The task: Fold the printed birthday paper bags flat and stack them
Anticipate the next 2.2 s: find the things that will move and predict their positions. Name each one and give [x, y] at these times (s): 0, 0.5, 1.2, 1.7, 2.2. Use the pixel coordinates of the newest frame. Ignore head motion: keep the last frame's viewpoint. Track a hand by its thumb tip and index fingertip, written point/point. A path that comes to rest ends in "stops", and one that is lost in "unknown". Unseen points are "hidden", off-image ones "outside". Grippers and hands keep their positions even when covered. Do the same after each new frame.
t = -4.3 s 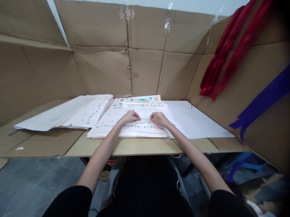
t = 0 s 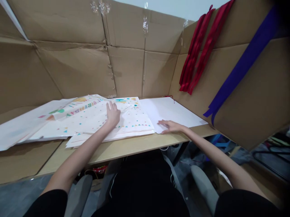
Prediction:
printed birthday paper bag: [84, 118] [83, 118] [85, 115] [80, 116] [75, 117]
plain white sheet: [169, 113] [167, 114] [168, 114] [160, 113] [150, 117]
left hand: [117, 114]/[119, 113] [109, 123]/[112, 121] [108, 116]/[114, 113] [110, 112]/[114, 111] [110, 115]/[114, 111]
right hand: [162, 134]/[157, 124] [163, 130]/[161, 130] [172, 116]/[173, 120] [140, 109]/[139, 108] [115, 113]/[118, 111]

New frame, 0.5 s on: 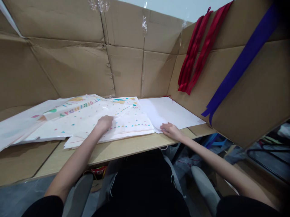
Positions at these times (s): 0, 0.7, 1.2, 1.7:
printed birthday paper bag: [82, 118] [83, 115] [78, 116] [72, 117]
plain white sheet: [167, 113] [168, 113] [159, 113] [149, 116]
left hand: [108, 123]/[111, 121] [107, 116]/[113, 113] [109, 112]/[113, 110] [109, 115]/[113, 111]
right hand: [163, 129]/[160, 129] [171, 116]/[172, 120] [139, 109]/[138, 108] [113, 113]/[116, 111]

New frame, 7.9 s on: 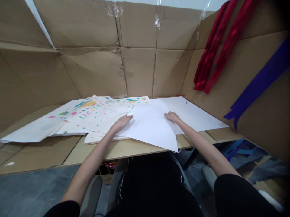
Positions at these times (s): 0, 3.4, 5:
printed birthday paper bag: [93, 116] [115, 116] [121, 115]
plain white sheet: [150, 124] [164, 122] [164, 125]
left hand: [132, 116]/[131, 116] [157, 115]/[156, 111] [169, 111]/[166, 108]
right hand: [165, 114]/[168, 115] [179, 120]/[177, 114] [168, 117]/[168, 112]

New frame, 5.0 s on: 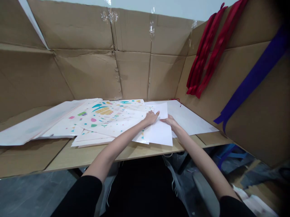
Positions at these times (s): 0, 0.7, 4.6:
printed birthday paper bag: [113, 118] [129, 120] [125, 121]
plain white sheet: [156, 128] [160, 138] hidden
left hand: [161, 114]/[158, 111] [171, 121]/[171, 119] [147, 123]/[148, 126]
right hand: [160, 120]/[160, 115] [166, 127]/[168, 121] [142, 123]/[142, 120]

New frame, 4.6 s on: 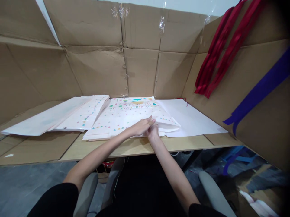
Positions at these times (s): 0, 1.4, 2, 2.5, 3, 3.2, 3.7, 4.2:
left hand: [156, 121]/[156, 123] [105, 127]/[102, 119] [97, 130]/[95, 122] [96, 130]/[95, 124] [97, 131]/[92, 123] [97, 130]/[92, 124] [91, 130]/[95, 125] [106, 127]/[107, 120]
right hand: [149, 121]/[150, 118] [173, 126]/[173, 121] [168, 126]/[166, 120] [165, 127]/[163, 120] [166, 127]/[162, 120] [166, 127]/[162, 120] [161, 127]/[158, 121] [154, 128]/[155, 122]

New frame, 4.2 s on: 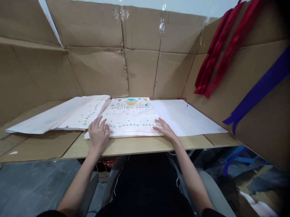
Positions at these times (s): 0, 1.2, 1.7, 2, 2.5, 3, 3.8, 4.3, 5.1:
printed birthday paper bag: [81, 112] [81, 112] [82, 110] [84, 110] [88, 95] [137, 116] [146, 117] stops
left hand: [106, 126]/[107, 119] [94, 118]/[91, 117] [90, 111]/[81, 113] [85, 112]/[83, 112] [113, 86]/[116, 85] [137, 98]/[136, 99] [139, 111]/[141, 111] [138, 119]/[141, 116] [135, 112]/[138, 113]
right hand: [153, 127]/[154, 121] [158, 124]/[157, 121] [159, 122]/[158, 121] [159, 123]/[157, 122] [163, 120]/[161, 120] [149, 109]/[144, 101] [145, 115]/[143, 117] [141, 120]/[145, 120] [138, 119]/[137, 116]

